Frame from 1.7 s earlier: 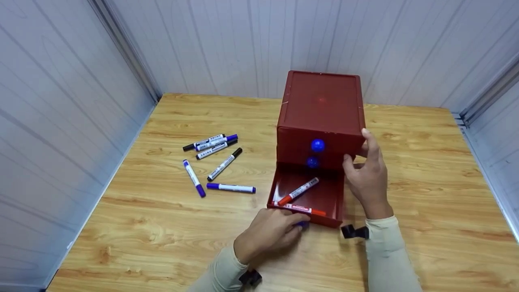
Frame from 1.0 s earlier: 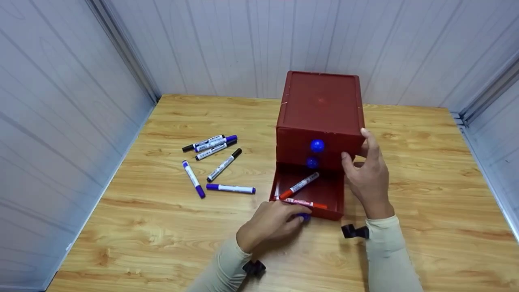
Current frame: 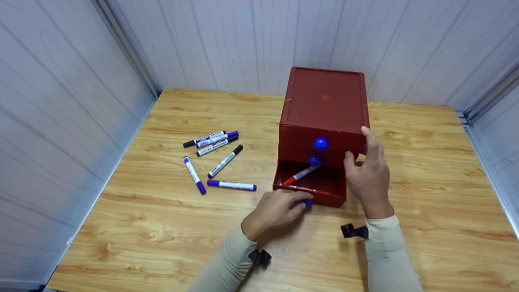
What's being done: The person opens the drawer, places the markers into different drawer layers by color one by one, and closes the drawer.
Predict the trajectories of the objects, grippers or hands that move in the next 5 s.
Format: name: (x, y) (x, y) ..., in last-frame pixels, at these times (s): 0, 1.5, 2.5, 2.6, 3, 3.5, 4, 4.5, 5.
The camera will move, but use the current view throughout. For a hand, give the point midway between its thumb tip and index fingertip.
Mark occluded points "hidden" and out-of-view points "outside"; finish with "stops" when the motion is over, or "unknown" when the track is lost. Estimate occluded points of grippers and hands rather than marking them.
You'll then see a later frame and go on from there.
red plastic drawer with blue knob: (311, 186) (312, 177) (316, 173) (316, 173) (320, 174) (320, 174) (320, 174) hidden hidden
left hand: (306, 200) (306, 183) (309, 173) (309, 173) (307, 171) (307, 159) (311, 161) (311, 167) (315, 170)

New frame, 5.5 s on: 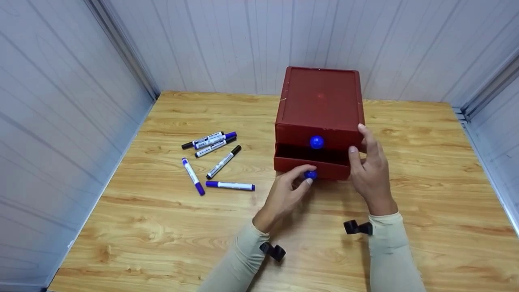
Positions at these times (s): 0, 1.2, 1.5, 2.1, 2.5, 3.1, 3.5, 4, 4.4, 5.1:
red plastic drawer with blue knob: (312, 164) (313, 176) (313, 179) (312, 183) stops
left hand: (311, 172) (309, 194) (308, 202) (308, 212) (307, 215) (290, 209) (256, 190) (244, 180) (241, 182) (239, 185)

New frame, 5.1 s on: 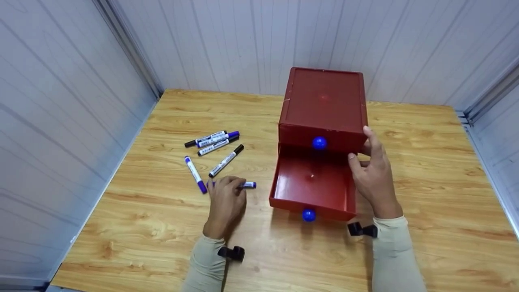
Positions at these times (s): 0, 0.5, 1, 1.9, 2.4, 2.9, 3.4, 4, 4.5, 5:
white marker with blue cap: (235, 184) (235, 188) (242, 184) (243, 179) (245, 180) (248, 175) (254, 164) (263, 158) (276, 164) (285, 171)
left hand: (241, 184) (240, 183) (241, 181) (241, 176) (245, 176) (247, 171) (253, 161) (263, 153) (277, 160) (287, 168)

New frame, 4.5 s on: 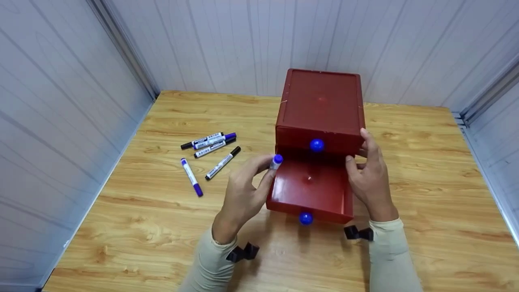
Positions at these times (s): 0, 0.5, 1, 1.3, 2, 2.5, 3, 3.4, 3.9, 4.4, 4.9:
white marker with blue cap: (273, 167) (282, 174) (297, 191) (302, 195) (305, 196) (308, 194) (311, 207) hidden hidden hidden hidden
left hand: (274, 162) (284, 171) (300, 187) (305, 192) (307, 194) (311, 193) (309, 193) (310, 189) (293, 173) (265, 173) (237, 168)

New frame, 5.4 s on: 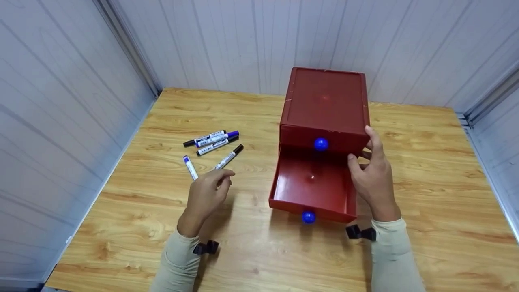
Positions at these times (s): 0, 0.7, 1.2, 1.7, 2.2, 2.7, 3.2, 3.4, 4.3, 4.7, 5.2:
white marker with blue cap: (193, 173) (193, 173) (193, 172) (193, 172) (194, 173) (194, 170) (193, 173) (193, 173) (203, 166) (207, 167) (214, 163)
left hand: (228, 175) (205, 174) (199, 179) (201, 180) (199, 182) (199, 182) (199, 181) (198, 180) (202, 174) (203, 173) (205, 170)

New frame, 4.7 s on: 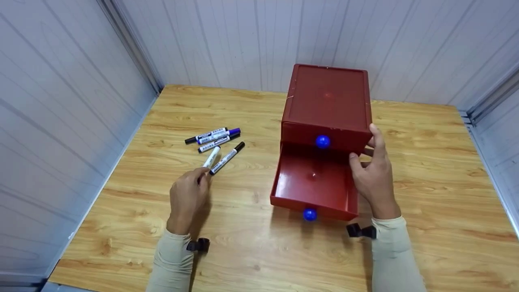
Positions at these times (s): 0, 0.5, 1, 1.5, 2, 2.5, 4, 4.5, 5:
white marker with blue cap: (208, 164) (214, 159) (230, 164) (242, 166) (248, 168) (255, 170) (293, 172) (314, 183) (315, 189)
left hand: (204, 170) (206, 167) (216, 168) (227, 169) (233, 169) (242, 170) (282, 170) (302, 179) (304, 183)

